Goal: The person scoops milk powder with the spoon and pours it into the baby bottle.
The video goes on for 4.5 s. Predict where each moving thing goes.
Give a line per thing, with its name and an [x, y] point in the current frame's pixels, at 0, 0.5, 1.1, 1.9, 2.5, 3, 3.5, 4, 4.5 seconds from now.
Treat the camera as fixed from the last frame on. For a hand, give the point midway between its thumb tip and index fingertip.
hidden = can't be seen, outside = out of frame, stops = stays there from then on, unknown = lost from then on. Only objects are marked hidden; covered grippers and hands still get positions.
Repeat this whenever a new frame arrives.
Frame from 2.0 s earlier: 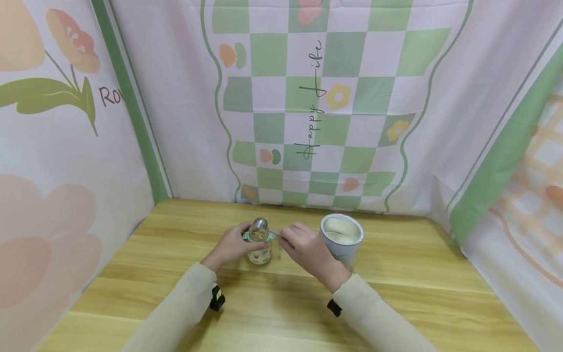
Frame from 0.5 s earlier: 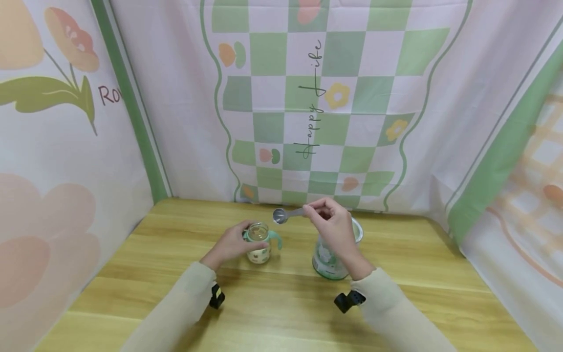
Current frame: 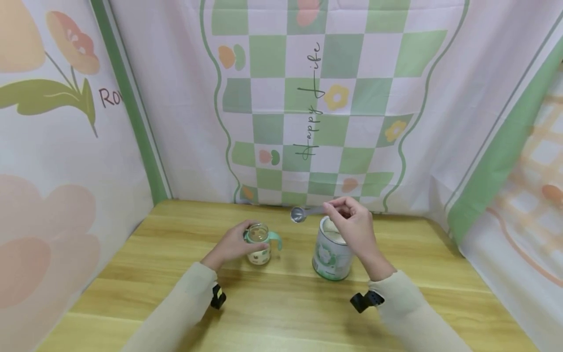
metal measuring spoon: [311, 211] [333, 212] [350, 217] [348, 230] [342, 233] [338, 233] [334, 231] [331, 231] [336, 231]
left hand: [276, 233] [281, 227] [302, 220] [337, 228] [353, 233] stops
right hand: [337, 206] [361, 206] [375, 212] [367, 224] [359, 226] [353, 227] [349, 229] [344, 232] [349, 228]

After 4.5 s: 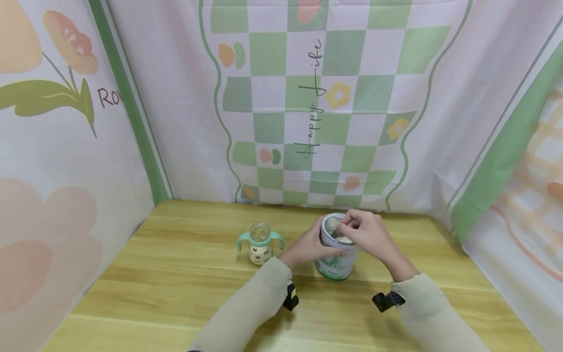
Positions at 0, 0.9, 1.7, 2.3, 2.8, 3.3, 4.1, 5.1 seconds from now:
metal measuring spoon: [339, 231] [345, 224] [347, 224] [349, 221] [346, 218] [341, 214] [317, 214] [288, 218]
left hand: [354, 233] [353, 232] [353, 233] [354, 232] [345, 227] [336, 222] [308, 218] [278, 231]
right hand: [352, 227] [367, 219] [373, 216] [377, 213] [375, 211] [369, 207] [345, 205] [314, 209]

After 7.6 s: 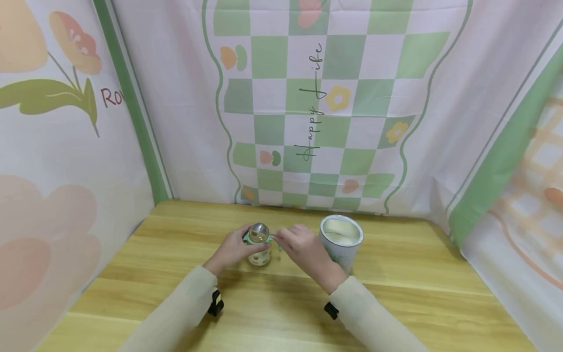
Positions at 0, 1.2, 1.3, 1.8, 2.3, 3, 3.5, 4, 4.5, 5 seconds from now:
metal measuring spoon: [269, 235] [271, 228] [271, 227] [276, 223] [283, 221] [303, 217] [318, 215] [334, 213] [347, 214] [349, 220]
left hand: [276, 234] [276, 235] [276, 235] [276, 234] [277, 235] [277, 234] [285, 225] [301, 222] [324, 224] [336, 230]
right hand: [286, 239] [291, 234] [292, 231] [300, 220] [311, 213] [330, 209] [346, 207] [362, 206] [375, 207] [374, 212]

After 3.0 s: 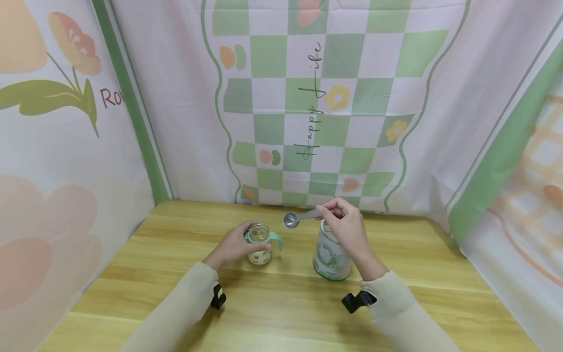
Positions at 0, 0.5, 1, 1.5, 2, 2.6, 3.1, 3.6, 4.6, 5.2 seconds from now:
metal measuring spoon: [304, 216] [318, 214] [333, 212] [347, 213] [349, 219] [345, 229] [345, 235] stops
left hand: [277, 233] [285, 224] [301, 221] [325, 223] [336, 228] [343, 229] [353, 232] stops
right hand: [330, 208] [346, 206] [362, 205] [375, 205] [374, 211] [365, 219] [363, 223] [362, 223] [366, 220] [365, 219]

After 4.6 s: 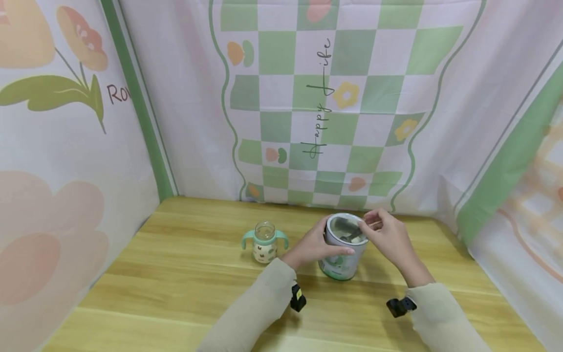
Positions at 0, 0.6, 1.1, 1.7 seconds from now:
left hand: [359, 232] [361, 232] [346, 227] [331, 221]

